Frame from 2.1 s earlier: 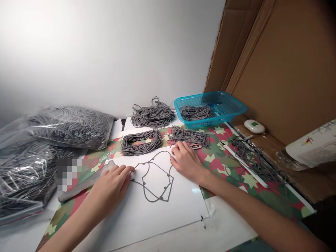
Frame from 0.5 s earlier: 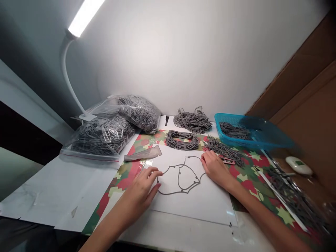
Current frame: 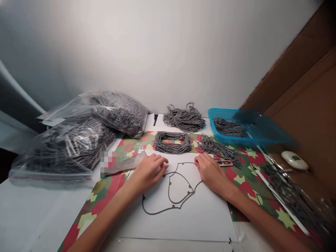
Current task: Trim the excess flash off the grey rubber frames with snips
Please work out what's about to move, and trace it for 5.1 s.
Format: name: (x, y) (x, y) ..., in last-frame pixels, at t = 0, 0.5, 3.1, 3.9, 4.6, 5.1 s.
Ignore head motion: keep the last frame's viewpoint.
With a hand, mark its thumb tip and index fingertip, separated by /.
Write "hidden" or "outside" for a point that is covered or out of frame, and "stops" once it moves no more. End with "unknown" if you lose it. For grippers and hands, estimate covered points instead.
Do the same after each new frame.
grey rectangular rubber frame: (167, 193) (169, 180) (175, 185) (175, 185) (176, 183) (178, 177)
grey rectangular rubber frame: (185, 183) (216, 150) hidden hidden hidden hidden
left hand: (165, 166)/(167, 167) (161, 170)/(159, 176) (143, 165)/(146, 168) (153, 174)/(155, 176) (155, 170)/(154, 177) (158, 179)/(157, 185)
right hand: (197, 162)/(196, 166) (232, 147)/(231, 149) (198, 178)/(193, 174) (199, 176)/(196, 177) (201, 175)/(197, 178) (204, 185)/(200, 187)

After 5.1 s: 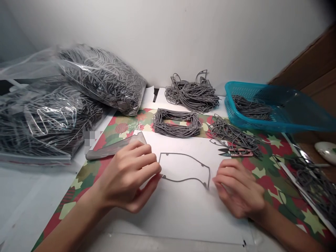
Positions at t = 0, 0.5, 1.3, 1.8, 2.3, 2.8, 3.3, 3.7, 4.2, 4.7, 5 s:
grey rectangular rubber frame: (184, 169) (184, 171) (184, 171) (184, 172) (186, 176) (186, 177) (191, 180) (191, 183) (191, 183) (186, 172) (184, 172)
left hand: (157, 170)/(154, 178) (157, 154)/(153, 159) (160, 156)/(162, 155) (159, 158)/(162, 162) (161, 156)/(163, 156) (168, 163)/(170, 165) (175, 175)/(177, 186) (179, 181)/(181, 190) (179, 182)/(181, 192) (166, 160)/(171, 161) (154, 149)/(157, 147)
right hand: (218, 180)/(214, 184) (216, 176)/(209, 179) (218, 173)/(211, 174) (223, 171)/(213, 172) (222, 171)/(213, 172) (221, 172)/(212, 173) (215, 190)/(203, 185) (208, 197)/(191, 190) (206, 198)/(192, 191) (209, 176)/(199, 166) (210, 174)/(202, 168)

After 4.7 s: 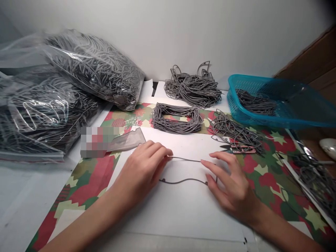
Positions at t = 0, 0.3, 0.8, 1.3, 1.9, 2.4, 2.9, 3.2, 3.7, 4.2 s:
left hand: (166, 157)/(171, 159) (153, 146)/(156, 143) (162, 155)/(166, 155) (163, 156)/(164, 158) (161, 155)/(164, 160) (158, 156)/(166, 159) (160, 156)/(166, 159) (159, 156)/(168, 158) (162, 157)/(171, 159) (165, 159)/(171, 160)
right hand: (211, 174)/(201, 163) (211, 171)/(203, 165) (216, 164)/(211, 161) (215, 165)/(209, 163) (218, 163)/(212, 160) (222, 163)/(214, 158) (225, 162)/(217, 151) (222, 163)/(214, 155) (221, 163)/(213, 158) (219, 163)/(213, 158)

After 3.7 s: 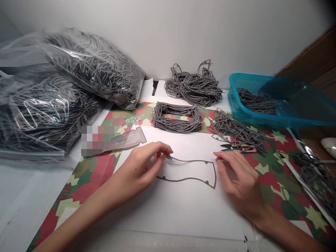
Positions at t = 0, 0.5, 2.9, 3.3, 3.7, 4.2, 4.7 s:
grey rectangular rubber frame: (187, 170) (187, 170) (189, 171) (190, 173) (182, 173) (178, 174) (178, 173)
red-handled thread snips: (239, 148) (239, 148) (257, 147) (226, 156) (198, 164) (189, 166) (188, 166)
left hand: (162, 156)/(171, 157) (165, 158)/(171, 158) (169, 158)/(171, 158) (174, 162)/(175, 162) (176, 160)/(175, 158) stops
right hand: (221, 162)/(213, 156) (220, 162)/(213, 157) (264, 139)/(261, 149) (227, 160)/(220, 153) (195, 168)/(191, 161) (192, 171)/(190, 171) (191, 170)/(191, 174)

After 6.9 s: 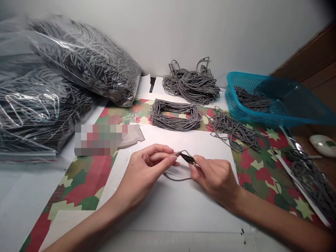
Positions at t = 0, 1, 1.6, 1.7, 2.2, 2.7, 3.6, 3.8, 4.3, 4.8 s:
grey rectangular rubber frame: (180, 167) (180, 167) (180, 166) (180, 167) (180, 167) (180, 167) (180, 170) (180, 171) (180, 177) (178, 176)
red-handled thread snips: (191, 161) (191, 161) (191, 161) (191, 161) (190, 161) (190, 161) (201, 159) (202, 158) (197, 158) (195, 163)
left hand: (179, 155)/(174, 155) (179, 155)/(174, 155) (178, 155)/(174, 154) (179, 155)/(174, 154) (178, 155)/(173, 154) (177, 156)/(173, 154) (164, 156)/(168, 146) (166, 156)/(169, 145) (177, 162)/(179, 155) (182, 165)/(183, 165)
right hand: (193, 163)/(193, 167) (193, 164)/(193, 166) (193, 163)/(193, 168) (193, 163)/(194, 168) (193, 165)/(193, 169) (193, 164)/(193, 168) (198, 161)/(196, 163) (199, 162)/(198, 164) (198, 164)/(186, 168) (179, 178)/(183, 178)

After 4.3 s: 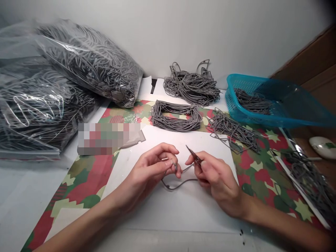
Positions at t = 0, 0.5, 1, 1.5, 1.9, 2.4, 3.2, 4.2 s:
red-handled thread snips: (196, 158) (194, 163) (201, 160) (200, 167) (203, 163) (199, 165) (194, 166) (203, 167)
left hand: (177, 162)/(179, 155) (182, 165)/(183, 164) (179, 160)/(183, 172) (189, 170)/(187, 176) (191, 173)/(187, 171) (184, 170)/(179, 173) (178, 173)/(178, 179) (186, 172)/(190, 176)
right hand: (198, 164)/(186, 168) (178, 177)/(183, 178) (184, 170)/(185, 172) (186, 174)/(189, 179) (189, 168)/(190, 172) (185, 171)/(187, 177) (179, 178)/(182, 181) (187, 176)/(186, 177)

